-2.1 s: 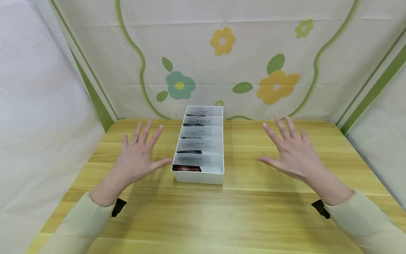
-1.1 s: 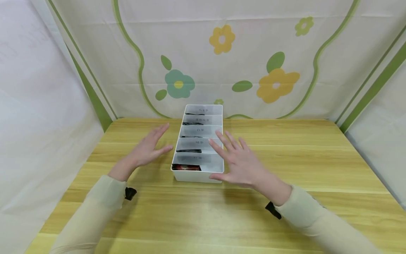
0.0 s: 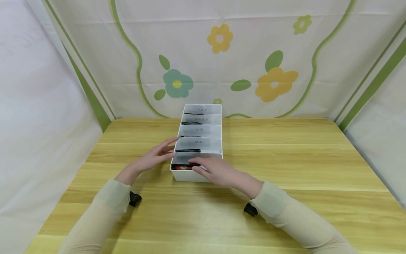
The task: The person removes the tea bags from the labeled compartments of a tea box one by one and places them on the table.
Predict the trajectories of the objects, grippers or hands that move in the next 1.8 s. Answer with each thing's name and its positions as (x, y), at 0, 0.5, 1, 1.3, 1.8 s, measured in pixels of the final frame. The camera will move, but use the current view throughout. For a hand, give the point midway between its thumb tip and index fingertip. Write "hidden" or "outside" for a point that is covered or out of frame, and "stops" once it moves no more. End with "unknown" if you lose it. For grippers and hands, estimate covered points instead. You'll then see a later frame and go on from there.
red and black tea bag: hidden (184, 166) (185, 165) (188, 157) (209, 147)
right hand: (189, 167) (192, 170) (192, 167) (196, 158) (216, 140)

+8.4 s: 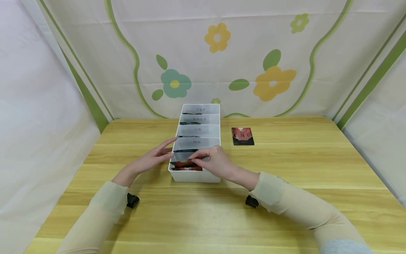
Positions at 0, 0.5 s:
red and black tea bag: (185, 164) (194, 153)
right hand: (190, 162) (199, 147)

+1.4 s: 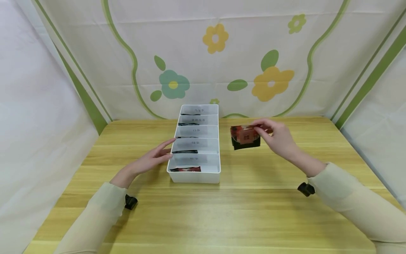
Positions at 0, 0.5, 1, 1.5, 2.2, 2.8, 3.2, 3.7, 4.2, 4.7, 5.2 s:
red and black tea bag: (246, 137) (264, 133) (267, 131) (266, 134) stops
right hand: (254, 127) (270, 121) (273, 120) (270, 125) (268, 129) (269, 127) (265, 123) (245, 134) (215, 152) (195, 169) (190, 174)

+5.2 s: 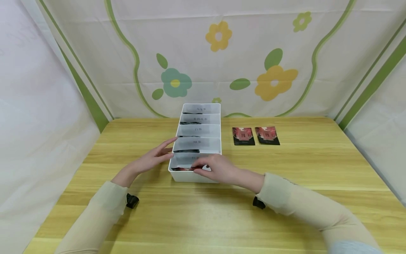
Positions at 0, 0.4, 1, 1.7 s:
red and black tea bag: (184, 169) (183, 168) (184, 168) (192, 160)
right hand: (192, 173) (192, 172) (191, 170) (199, 156)

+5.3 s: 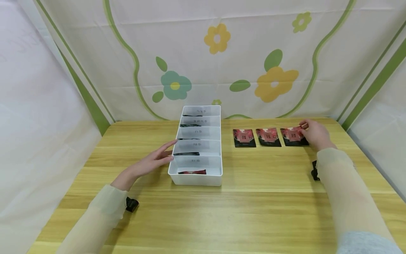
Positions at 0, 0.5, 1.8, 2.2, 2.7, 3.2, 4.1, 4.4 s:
red and black tea bag: (193, 172) (193, 172) (193, 172) (193, 172) (193, 172) (192, 172) (197, 168) (207, 155)
right hand: (302, 128) (301, 125) (230, 148) (204, 168) (194, 176) (196, 177) (201, 163) (212, 147)

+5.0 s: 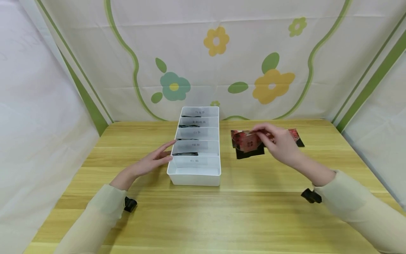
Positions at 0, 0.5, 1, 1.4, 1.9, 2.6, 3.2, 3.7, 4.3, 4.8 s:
red and black tea bag: (249, 144) (285, 139) (308, 135) (315, 136) (319, 139) (317, 139) stops
right hand: (256, 133) (294, 129) (316, 124) (322, 125) (327, 128) (326, 131) (325, 129) (324, 128) (312, 135) (314, 135)

